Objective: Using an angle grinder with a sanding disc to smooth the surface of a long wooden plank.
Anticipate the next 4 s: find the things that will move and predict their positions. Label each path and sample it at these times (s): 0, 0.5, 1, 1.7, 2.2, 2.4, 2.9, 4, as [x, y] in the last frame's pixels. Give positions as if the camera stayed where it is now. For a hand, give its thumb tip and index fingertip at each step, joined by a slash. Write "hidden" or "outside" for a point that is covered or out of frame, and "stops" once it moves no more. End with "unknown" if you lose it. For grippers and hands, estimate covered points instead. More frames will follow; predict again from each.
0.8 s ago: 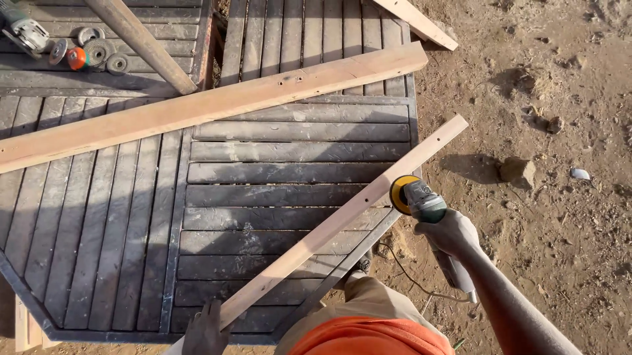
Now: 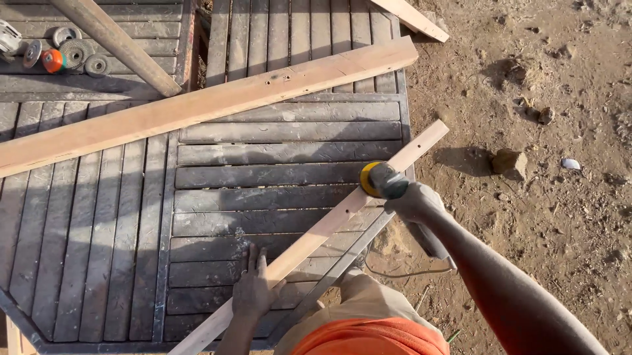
green angle grinder with yellow sanding disc: [398, 192] [358, 239] [434, 158] [450, 154] [464, 159] [460, 156] [440, 182] [501, 239]
narrow wooden plank with drilled holes: [312, 241] [324, 228] [334, 218] [332, 218] [329, 221] [329, 219] [328, 222] [302, 227]
left hand: [283, 281]/[262, 247] [282, 288]/[263, 248] [285, 278]/[269, 246] [285, 279]/[269, 246] [285, 278]/[269, 247] [285, 277]/[268, 247] [284, 278]/[268, 246] [270, 255]/[268, 229]
right hand: [386, 211]/[399, 203] [357, 257]/[369, 247] [426, 178]/[434, 171] [440, 174]/[446, 167] [448, 176]/[456, 173] [447, 173]/[456, 169] [430, 201]/[436, 194] [480, 253]/[487, 254]

